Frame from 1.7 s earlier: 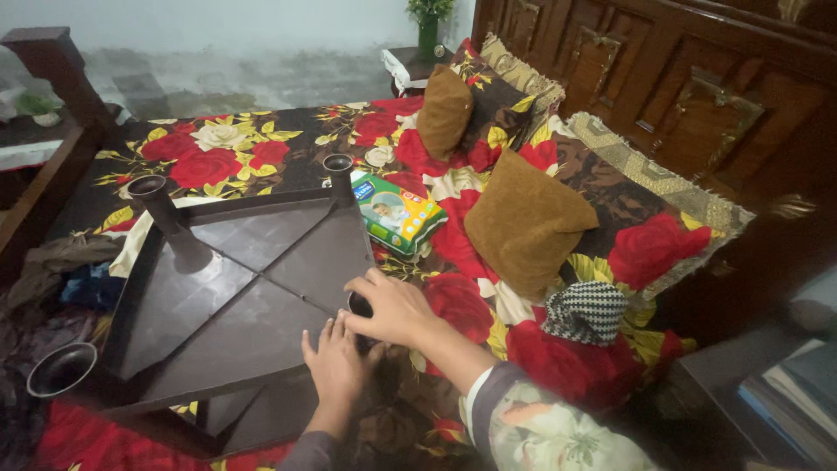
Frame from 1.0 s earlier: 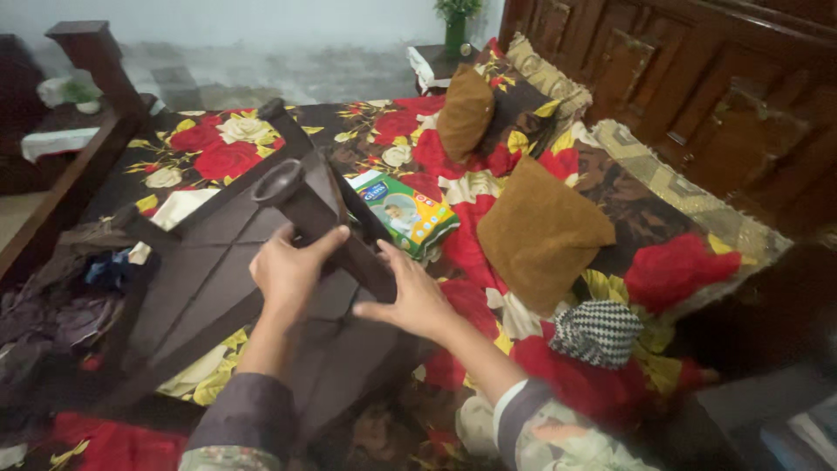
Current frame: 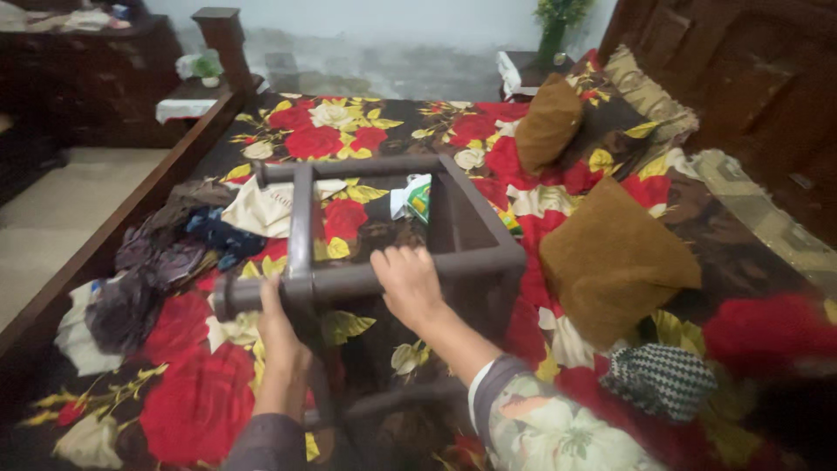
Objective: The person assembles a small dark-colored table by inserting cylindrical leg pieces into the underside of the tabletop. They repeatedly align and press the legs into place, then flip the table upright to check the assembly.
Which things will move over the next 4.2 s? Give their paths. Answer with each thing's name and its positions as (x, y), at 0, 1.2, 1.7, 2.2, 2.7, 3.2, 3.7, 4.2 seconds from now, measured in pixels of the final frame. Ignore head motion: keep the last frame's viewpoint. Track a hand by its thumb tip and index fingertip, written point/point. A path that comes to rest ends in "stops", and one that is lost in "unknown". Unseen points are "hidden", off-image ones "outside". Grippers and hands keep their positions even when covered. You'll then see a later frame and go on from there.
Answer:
small dark brown plastic table: (386, 281) (346, 267) (350, 270) (346, 270) (343, 272) (345, 276) (339, 277) (339, 265)
left hand: (270, 276)/(288, 273) (251, 276)/(247, 287) (255, 274)/(252, 291) (248, 273)/(247, 292) (245, 274)/(244, 291) (208, 273)/(194, 270) (213, 281)/(193, 276) (344, 323)/(315, 285)
right hand: (387, 285)/(377, 264) (331, 323)/(321, 300) (333, 330)/(325, 300) (311, 327)/(299, 303) (306, 329)/(301, 305) (357, 279)/(366, 266) (412, 284)/(424, 264) (446, 269)/(473, 247)

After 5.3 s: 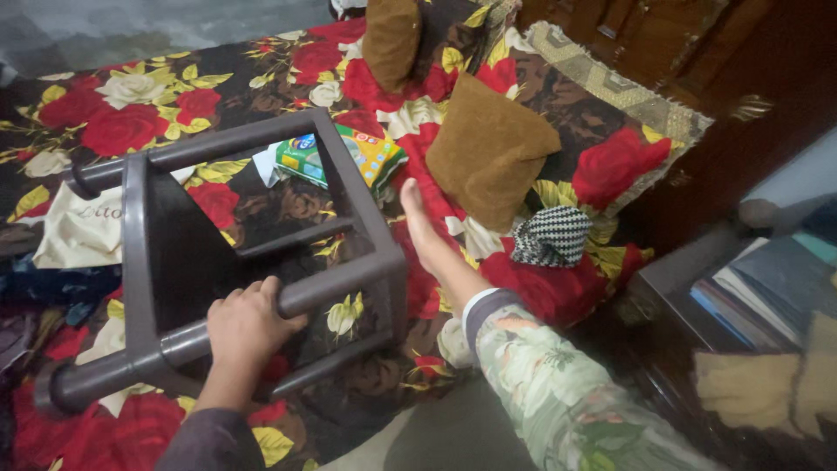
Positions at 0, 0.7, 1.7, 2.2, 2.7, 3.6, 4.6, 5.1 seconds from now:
small dark brown plastic table: (249, 255) (249, 262) (259, 262) (260, 250) (263, 249) (275, 254) (247, 267) (261, 257)
left hand: (304, 319)/(274, 297) (304, 325)/(275, 301) outside/(35, 368) (8, 347)/(106, 327) outside/(90, 339) (111, 347)/(126, 353) (144, 318)/(133, 337) (156, 396)/(144, 368)
right hand: (409, 186)/(409, 183) (397, 188)/(410, 180) (236, 334)/(217, 324) (230, 326)/(218, 321) (227, 327)/(220, 323) (246, 342)/(228, 315) (216, 345)/(183, 323) (227, 335)/(202, 322)

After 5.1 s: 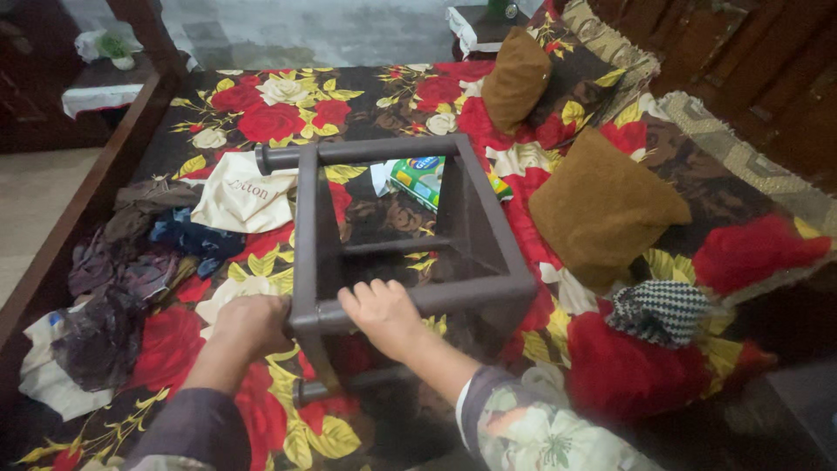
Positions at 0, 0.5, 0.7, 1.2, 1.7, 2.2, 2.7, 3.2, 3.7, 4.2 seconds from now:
small dark brown plastic table: (399, 251) (397, 244) (399, 246) (405, 254) (400, 246) (397, 250) (398, 251) (397, 242) (402, 251) (313, 242)
left hand: (283, 348)/(279, 320) (290, 331)/(285, 312) (281, 322)/(285, 308) (290, 358)/(291, 321) (285, 328)/(284, 315) (279, 325)/(279, 311) (287, 347)/(284, 321) (284, 333)/(285, 318) (298, 302)/(288, 283) (399, 293)/(394, 265)
right hand: (362, 313)/(347, 294) (361, 308)/(355, 301) (363, 311)/(356, 304) (365, 345)/(362, 312) (360, 337)/(359, 306) (354, 337)/(356, 306) (365, 311)/(341, 286) (363, 307)/(346, 291) (371, 300)/(357, 267) (391, 312)/(409, 275)

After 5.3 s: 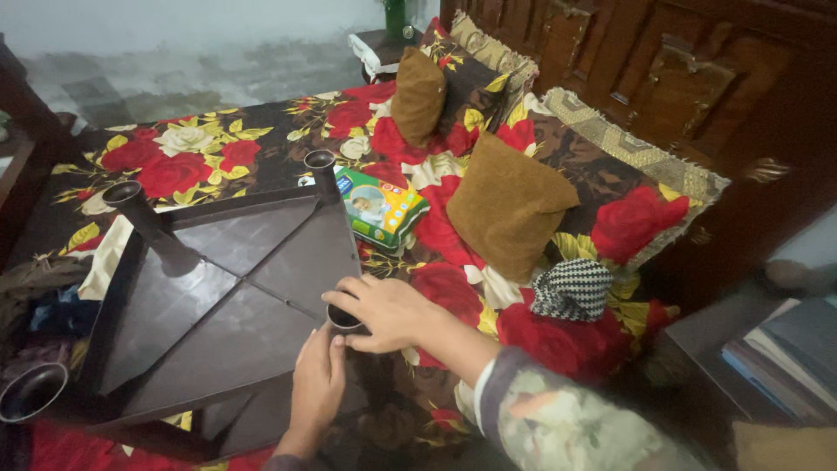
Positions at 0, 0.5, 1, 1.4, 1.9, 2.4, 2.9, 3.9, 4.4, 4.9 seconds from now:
small dark brown plastic table: (229, 301) (225, 306) (222, 308) (222, 308) (227, 307) (228, 307) (224, 308) (212, 302) stops
left hand: (336, 336)/(334, 320) (331, 336)/(338, 329) (330, 334)/(340, 340) (328, 333)/(338, 329) (369, 352)/(343, 323) (372, 353)/(335, 326) (367, 349)/(336, 317) (361, 359)/(339, 314) (359, 363)/(340, 317) (360, 362)/(337, 321)
right hand: (343, 342)/(326, 295) (332, 341)/(324, 310) (328, 335)/(328, 307) (330, 336)/(326, 307) (325, 334)/(333, 321) (326, 332)/(335, 322) (320, 326)/(325, 317) (323, 319)/(333, 311) (328, 342)/(328, 311) (331, 336)/(331, 309)

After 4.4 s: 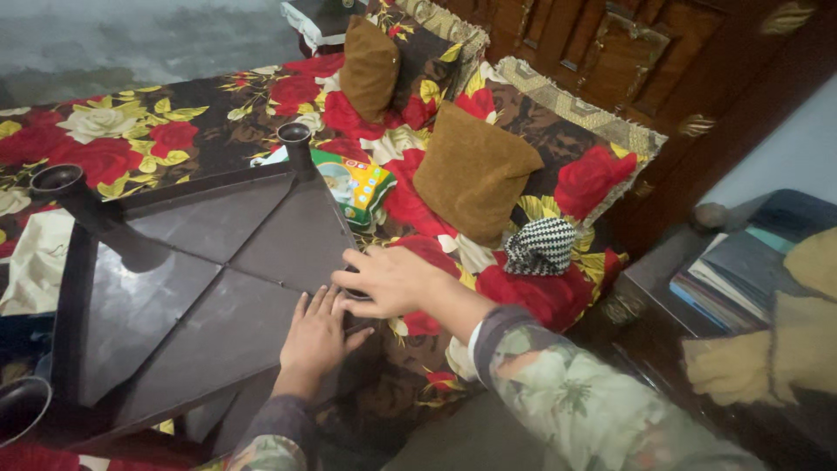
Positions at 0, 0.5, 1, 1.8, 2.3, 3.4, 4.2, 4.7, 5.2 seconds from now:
small dark brown plastic table: (209, 294) (212, 291) (228, 278) (209, 272) (209, 274) (205, 290) (214, 300) stops
left hand: (370, 331)/(343, 288) (372, 330)/(341, 293) (320, 375)/(321, 332) (365, 392)/(349, 382) (310, 325)/(301, 284) (328, 328)/(301, 287) (368, 321)/(342, 270) (369, 327)/(347, 285) (372, 326)/(345, 283)
right hand: (347, 309)/(342, 279) (347, 304)/(341, 277) (292, 348)/(309, 316) (232, 334)/(243, 297) (323, 282)/(325, 263) (342, 275)/(314, 243) (319, 316)/(313, 281) (325, 299)/(321, 283) (334, 316)/(327, 283)

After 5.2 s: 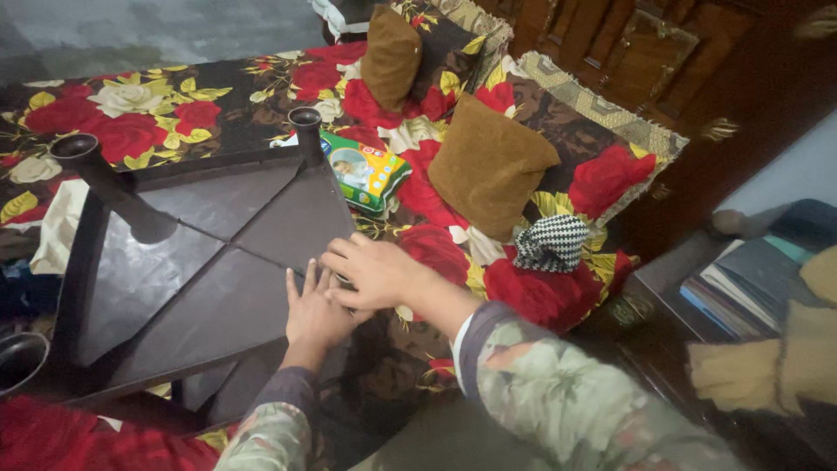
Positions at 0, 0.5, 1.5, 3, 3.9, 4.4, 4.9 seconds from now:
small dark brown plastic table: (216, 272) (213, 269) (213, 273) (213, 275) (234, 253) (230, 255) (228, 257)
left hand: (371, 309)/(347, 266) (372, 310)/(345, 269) (356, 301)/(335, 260) (374, 310)/(338, 271) stops
right hand: (333, 296)/(328, 264) (338, 290)/(330, 262) (385, 283)/(329, 267) (340, 301)/(325, 276) (331, 283)/(332, 271) (340, 269)/(337, 234) (340, 294)/(338, 265)

